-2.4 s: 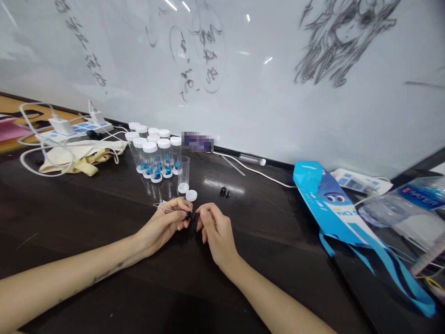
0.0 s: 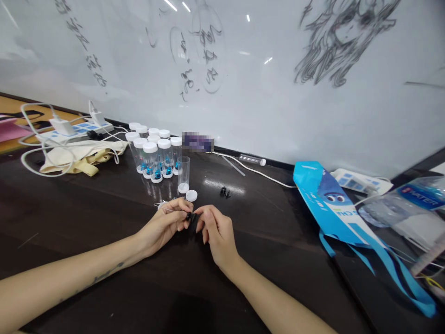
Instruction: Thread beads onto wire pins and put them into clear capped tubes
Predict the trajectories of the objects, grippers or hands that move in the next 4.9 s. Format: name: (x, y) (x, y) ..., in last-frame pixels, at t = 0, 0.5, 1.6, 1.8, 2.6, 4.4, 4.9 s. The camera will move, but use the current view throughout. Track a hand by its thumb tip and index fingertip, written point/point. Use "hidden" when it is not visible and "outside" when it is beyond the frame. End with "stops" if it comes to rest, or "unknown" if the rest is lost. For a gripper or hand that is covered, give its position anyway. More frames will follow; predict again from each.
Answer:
right hand: (207, 209)/(194, 216) (207, 208)/(195, 215) (206, 210)/(195, 217) (206, 210)/(195, 220) (201, 212)/(194, 221) (201, 213)/(201, 224) (201, 213)/(201, 224)

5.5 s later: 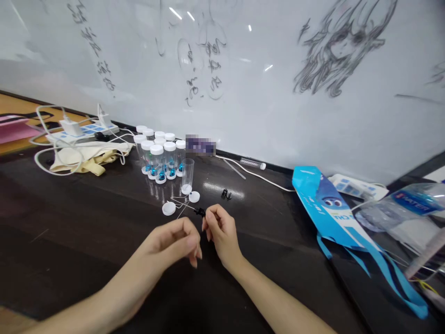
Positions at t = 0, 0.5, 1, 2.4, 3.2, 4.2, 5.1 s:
left hand: (197, 243)/(194, 260) (204, 218)/(204, 207) (201, 217)/(200, 213) (199, 217)/(197, 215) (196, 210)/(194, 211) stops
right hand: (207, 211)/(206, 222) (209, 209)/(207, 219) (203, 214)/(202, 224) (203, 212)/(199, 233) (211, 207)/(199, 216) (212, 207)/(200, 212) (212, 207)/(200, 212)

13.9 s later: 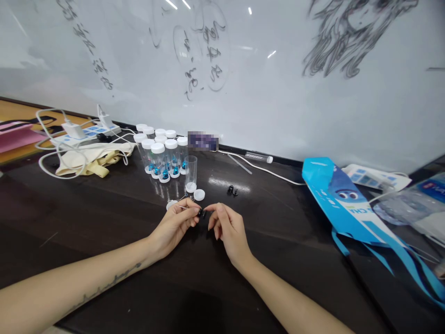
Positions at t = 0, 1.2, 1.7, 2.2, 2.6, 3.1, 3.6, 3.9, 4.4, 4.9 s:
right hand: (218, 205)/(205, 212) (204, 213)/(203, 223) (208, 211)/(209, 228) (206, 217)/(208, 219) (206, 213)/(207, 227) (207, 212)/(207, 225) (204, 214)/(206, 223) (205, 214)/(206, 225) (206, 213)/(206, 228) (203, 215)/(205, 223)

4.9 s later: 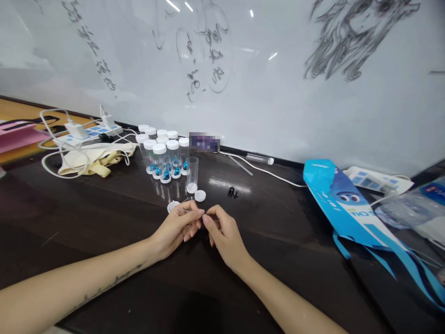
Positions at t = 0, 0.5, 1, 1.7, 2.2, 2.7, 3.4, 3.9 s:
right hand: (204, 216)/(206, 225) (205, 218)/(208, 214) (208, 213)/(207, 223) (205, 220)/(207, 215) (206, 212)/(209, 227) (207, 212)/(207, 225) (206, 213)/(208, 227) (205, 214)/(206, 222)

